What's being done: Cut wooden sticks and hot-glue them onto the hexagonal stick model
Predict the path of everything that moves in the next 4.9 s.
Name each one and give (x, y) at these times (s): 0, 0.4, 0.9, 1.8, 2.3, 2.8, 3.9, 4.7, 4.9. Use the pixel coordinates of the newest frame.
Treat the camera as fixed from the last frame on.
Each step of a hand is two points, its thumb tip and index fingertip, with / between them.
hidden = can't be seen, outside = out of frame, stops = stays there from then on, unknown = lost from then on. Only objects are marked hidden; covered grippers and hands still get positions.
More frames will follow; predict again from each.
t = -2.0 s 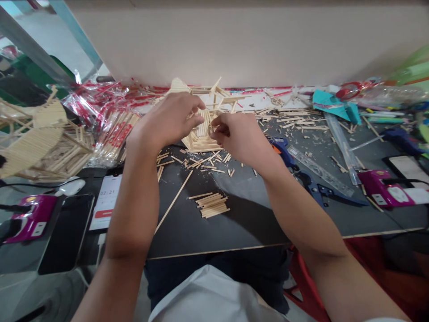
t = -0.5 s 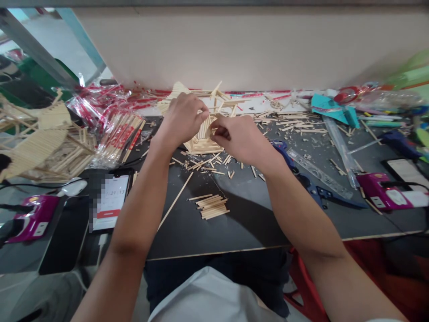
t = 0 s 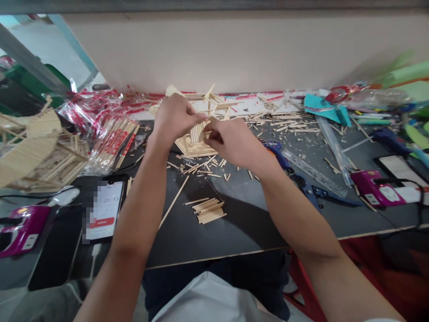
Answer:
left hand: (203, 114)/(197, 116) (195, 103)/(196, 109) (195, 117)/(204, 120) (129, 87)/(148, 89) (94, 77)/(98, 70) (133, 87)/(147, 77) (189, 103)/(189, 111) (187, 103)/(189, 113) (157, 83)/(164, 100)
right hand: (211, 140)/(204, 142) (206, 142)/(204, 133) (207, 144)/(201, 130) (219, 127)/(223, 131) (243, 112)/(250, 116) (247, 112)/(240, 114) (222, 124)/(222, 129) (221, 125)/(222, 129) (226, 125)/(223, 129)

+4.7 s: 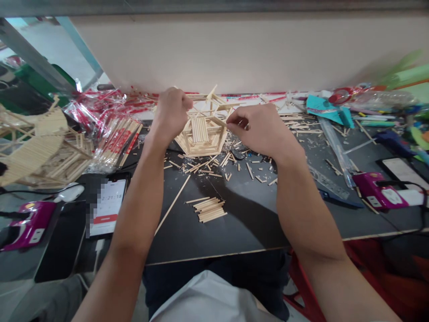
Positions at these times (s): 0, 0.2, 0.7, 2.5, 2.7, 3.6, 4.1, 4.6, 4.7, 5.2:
blue hot glue gun: (274, 151) (274, 151) (274, 151) (290, 71) (251, 86) (233, 95) (237, 86) (235, 88) (235, 88) (271, 117)
left hand: (189, 104)/(191, 114) (160, 84)/(167, 101) (138, 117)/(136, 120) (187, 130)/(190, 124) (189, 129)/(189, 124) (190, 132)/(190, 122) (190, 132)/(190, 122) (189, 133)/(191, 123) stops
right hand: (222, 126)/(224, 130) (227, 126)/(224, 129) (261, 128)/(257, 130) (280, 99)/(285, 96) (256, 106)/(263, 100) (240, 108)/(234, 99) (245, 102)/(235, 86) (239, 102)/(233, 87) (241, 102)/(233, 86) (265, 133)/(279, 136)

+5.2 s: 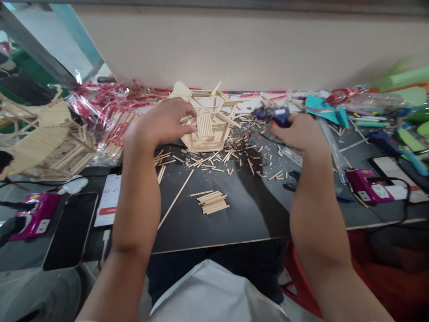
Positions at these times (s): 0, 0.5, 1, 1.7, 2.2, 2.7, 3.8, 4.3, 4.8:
blue hot glue gun: (273, 115) (269, 150) stops
short wooden stick: (201, 193) (201, 193) (198, 186) (219, 131) (213, 127) stops
left hand: (195, 130)/(196, 121) (195, 128)/(196, 122) (193, 125)/(192, 120) (195, 124)/(195, 120) (195, 123)/(195, 120) (197, 124)/(196, 121) (200, 119)/(202, 118) (205, 121)/(211, 116) (204, 120)/(210, 117)
right hand: (266, 131)/(280, 133) (230, 172)/(230, 173) (198, 184)/(194, 185) (223, 133)/(220, 135) (219, 131)/(215, 134) (218, 130)/(215, 134) (211, 137)/(211, 132) stops

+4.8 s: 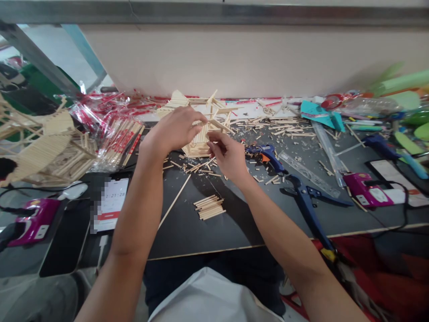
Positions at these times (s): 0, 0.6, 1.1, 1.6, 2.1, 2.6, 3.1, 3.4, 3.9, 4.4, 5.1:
blue hot glue gun: (267, 155) (267, 155) (267, 155) (267, 155) (267, 155) (267, 155) (267, 155) (267, 155) (263, 154) (256, 135) (239, 95)
left hand: (200, 127)/(206, 123) (207, 128)/(208, 116) (198, 116)/(201, 113) (205, 147)/(205, 126) (204, 141)/(203, 143) (203, 129)/(204, 130) (200, 119)/(200, 123) (142, 95)/(148, 101) (146, 114)/(144, 131) (152, 122)/(150, 122) (186, 129)/(185, 128)
right hand: (209, 143)/(206, 138) (212, 142)/(214, 146) (214, 146)/(216, 155) (211, 149)/(213, 157) (207, 154)/(206, 157) (198, 161)/(200, 167) (211, 153)/(210, 159) (266, 127)/(269, 131) (259, 161)/(269, 161) unknown

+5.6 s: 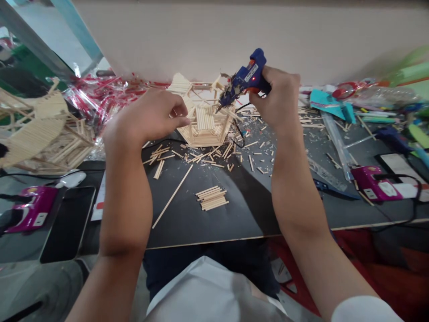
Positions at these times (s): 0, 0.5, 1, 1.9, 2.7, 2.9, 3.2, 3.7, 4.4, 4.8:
blue hot glue gun: (245, 79) (242, 82) (248, 73) (272, 79) (268, 148) stops
short wooden stick: hidden hidden hidden hidden (207, 191) (206, 192) (205, 179) (221, 125) (215, 117) (215, 115)
left hand: (192, 120)/(186, 119) (192, 121)/(187, 120) (192, 121)/(186, 120) (189, 121)/(184, 119) (186, 121)/(183, 120) (185, 120)/(182, 120) (186, 121)/(183, 121) (199, 114)/(200, 117) (200, 117)/(197, 120) (198, 117)/(195, 119)
right hand: (254, 95)/(248, 89) (252, 96)/(246, 92) (254, 88)/(247, 73) (267, 99)/(272, 98) (214, 188)/(210, 186) (212, 189)/(206, 189) (211, 178)/(210, 180) (214, 125)/(220, 133) (212, 109)/(219, 127) (213, 113)/(220, 126)

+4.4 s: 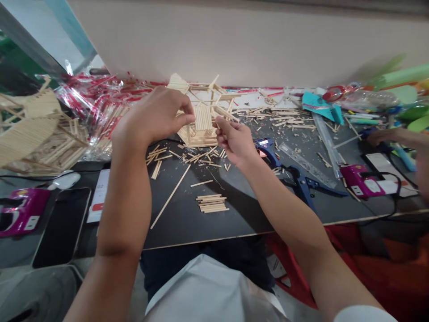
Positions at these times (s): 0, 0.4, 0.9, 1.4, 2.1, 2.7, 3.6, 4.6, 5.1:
blue hot glue gun: (265, 148) (265, 148) (265, 148) (265, 148) (265, 148) (259, 146) (266, 137) (299, 94) (253, 67)
left hand: (198, 117)/(194, 120) (195, 117)/(192, 119) (196, 118)/(193, 121) (201, 118)/(204, 110) (206, 118)/(213, 114) (205, 117)/(210, 116) (209, 117)/(211, 109) (200, 103)/(201, 105) (183, 96)/(182, 99)
right hand: (209, 110)/(216, 127) (210, 114)/(216, 127) (206, 113)/(216, 128) (209, 115)/(216, 127) (216, 129)/(222, 142) (253, 155)/(267, 156) (264, 147)/(270, 152) (280, 112)/(280, 117) (248, 88)/(255, 81)

